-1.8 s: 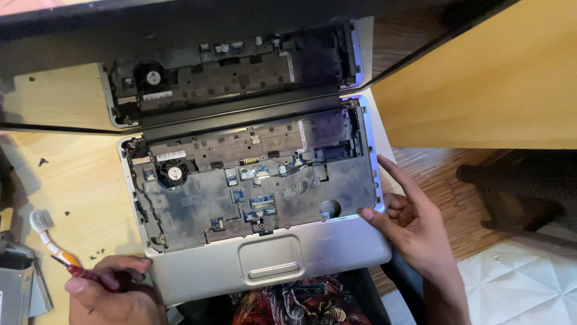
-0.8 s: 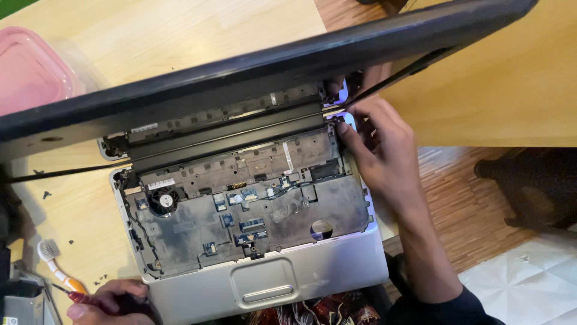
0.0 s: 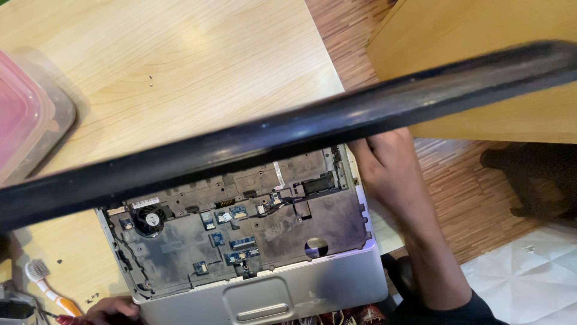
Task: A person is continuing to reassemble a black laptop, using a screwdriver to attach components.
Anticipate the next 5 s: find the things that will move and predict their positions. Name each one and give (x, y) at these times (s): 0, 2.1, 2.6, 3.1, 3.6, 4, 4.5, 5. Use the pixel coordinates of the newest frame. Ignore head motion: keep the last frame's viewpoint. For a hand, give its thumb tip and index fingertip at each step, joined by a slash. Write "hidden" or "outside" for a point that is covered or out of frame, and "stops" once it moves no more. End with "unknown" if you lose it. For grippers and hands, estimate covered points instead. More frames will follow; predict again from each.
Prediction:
red precision screwdriver: (65, 320) outside outside outside outside outside outside outside
open black and silver laptop: (243, 221) (98, 264) (284, 214) (278, 217) (211, 230) (221, 225) (219, 232) (219, 235)
left hand: (63, 318)/(135, 310) outside outside outside outside outside outside outside

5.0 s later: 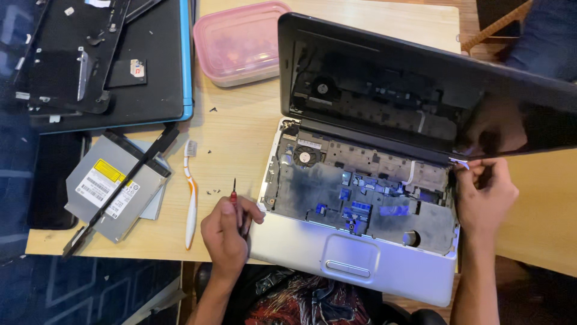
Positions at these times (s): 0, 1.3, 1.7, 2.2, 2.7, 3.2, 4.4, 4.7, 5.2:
red precision screwdriver: (234, 199) (304, 226) (387, 248) (501, 210) (489, 199) (485, 199) stops
white and orange toothbrush: (192, 192) (192, 192) (192, 192) (194, 186) (344, 186) (353, 177) (327, 173) (333, 178) (330, 180)
open black and silver laptop: (365, 191) (365, 189) (367, 197) (366, 193) (372, 190) (376, 187) (378, 189) (378, 188) (371, 187)
left hand: (227, 207)/(257, 224) (301, 245)/(301, 235) (318, 255)/(314, 244) (201, 216)/(191, 207) (319, 200)/(335, 184) (327, 193)/(350, 175) (315, 189)/(339, 178) (316, 194)/(340, 179) (309, 186)/(329, 178)
right hand: (467, 170)/(473, 173) (465, 231)/(460, 216) (399, 244)/(391, 245) (494, 208)/(471, 220) (468, 190)/(482, 219) (465, 191)/(477, 216) (464, 191)/(474, 217) stops

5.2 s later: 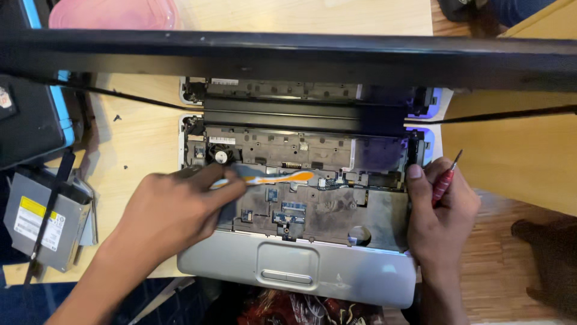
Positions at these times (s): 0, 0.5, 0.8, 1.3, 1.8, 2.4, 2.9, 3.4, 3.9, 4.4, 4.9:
red precision screwdriver: (444, 181) (446, 185) (445, 183) (443, 183) (469, 178) (472, 170) (472, 169) (469, 172) (471, 172) (473, 172) (477, 170)
white and orange toothbrush: (255, 181) (277, 197) (267, 198) (307, 242) (307, 209) (347, 204) (366, 231) (364, 210) (343, 169) (261, 193) (167, 220)
left hand: (214, 201)/(237, 187) (234, 229)/(254, 212) (230, 225)/(259, 221) (243, 235)/(283, 237) (261, 224)/(283, 216) (312, 223)/(337, 220) (333, 207)/(347, 217) (330, 188)/(346, 195) (295, 173)/(329, 163) (257, 213)/(253, 201) (156, 250)/(161, 231)
right hand: (418, 173)/(429, 203) (419, 175)/(431, 211) (420, 174)/(430, 209) (420, 173)/(432, 210) (452, 174)/(441, 211) (426, 171)/(462, 197) (437, 167)/(462, 191) (436, 169)/(462, 195) (436, 169)/(462, 195) (436, 170)/(462, 196) (441, 168)/(463, 196)

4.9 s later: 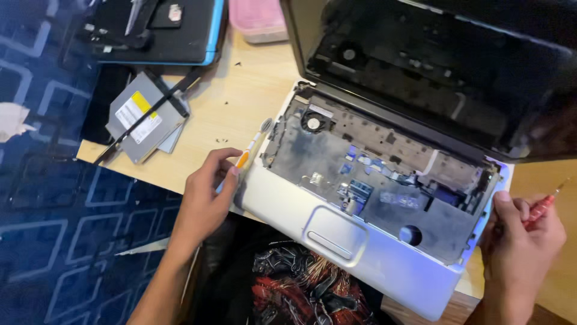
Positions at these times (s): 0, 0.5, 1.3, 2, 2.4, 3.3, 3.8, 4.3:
red precision screwdriver: (541, 208) (551, 206) (462, 230) (368, 255) (222, 190) (437, 186) hidden hidden
white and orange toothbrush: (243, 158) (241, 153) (242, 142) stops
open black and silver laptop: (371, 172) (384, 165) (373, 175) stops
left hand: (235, 173)/(242, 161) (233, 169)/(232, 172) (190, 194)/(196, 188) (346, 262)/(343, 253) (231, 209)/(241, 197) (404, 190)/(428, 182) (470, 175)/(492, 177) (482, 189)/(488, 193)
right hand: (504, 199)/(521, 227) (522, 192)/(542, 219) outside/(547, 233) (364, 264)/(355, 249) (492, 210)/(485, 204) (501, 196)/(513, 171) (527, 195)/(525, 169) (516, 202)/(520, 176)

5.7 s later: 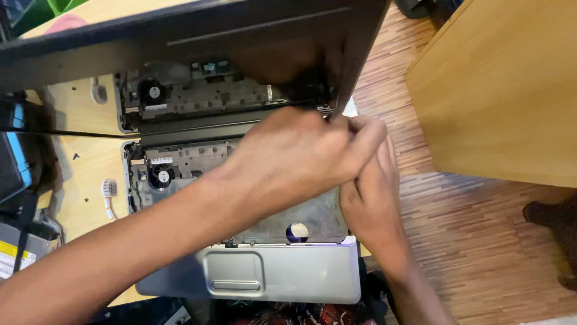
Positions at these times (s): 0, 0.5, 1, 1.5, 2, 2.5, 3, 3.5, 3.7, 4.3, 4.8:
left hand: (320, 144)/(341, 146) (295, 160)/(345, 161) (291, 166)/(346, 163) (290, 158)/(320, 159) (311, 159)/(330, 168) (307, 172)/(344, 170) (308, 156)/(334, 158) (332, 153)/(331, 181) (338, 159)/(344, 179) (282, 176)/(299, 175) (160, 216)/(167, 209)
right hand: (352, 164)/(347, 132) (354, 170)/(347, 141) (351, 168)/(344, 136) (343, 160)/(339, 137) (351, 170)/(343, 132) (353, 172)/(341, 148) (351, 168)/(345, 148) (358, 183)/(359, 188) (362, 188)/(359, 191) (332, 174)/(335, 137) (327, 159)/(317, 149)

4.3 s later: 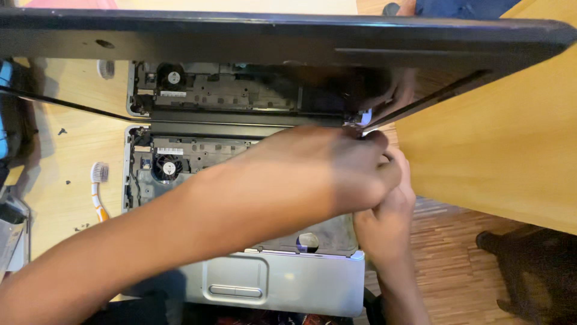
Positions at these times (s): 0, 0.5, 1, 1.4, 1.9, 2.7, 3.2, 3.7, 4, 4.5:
red precision screwdriver: hidden (205, 191) (185, 210) (183, 202) (188, 204) (187, 202) (191, 199) (194, 204) (187, 206) (194, 205)
left hand: (327, 187)/(352, 189) (190, 212)/(198, 205) (172, 227)/(182, 223) (169, 219)/(178, 212) (175, 218)/(181, 215) (174, 216)/(183, 210) (173, 214)/(184, 210) (175, 222)/(185, 217) (168, 223)/(180, 217) (173, 221)/(183, 218)
right hand: (358, 189)/(365, 154) (354, 173)/(347, 162) (350, 166)/(364, 164) (354, 168)/(361, 165) (350, 168)/(350, 168) (346, 164)/(348, 162) (353, 168)/(351, 162) (345, 168)/(349, 167) (354, 176)/(350, 176) (339, 258)/(339, 244)

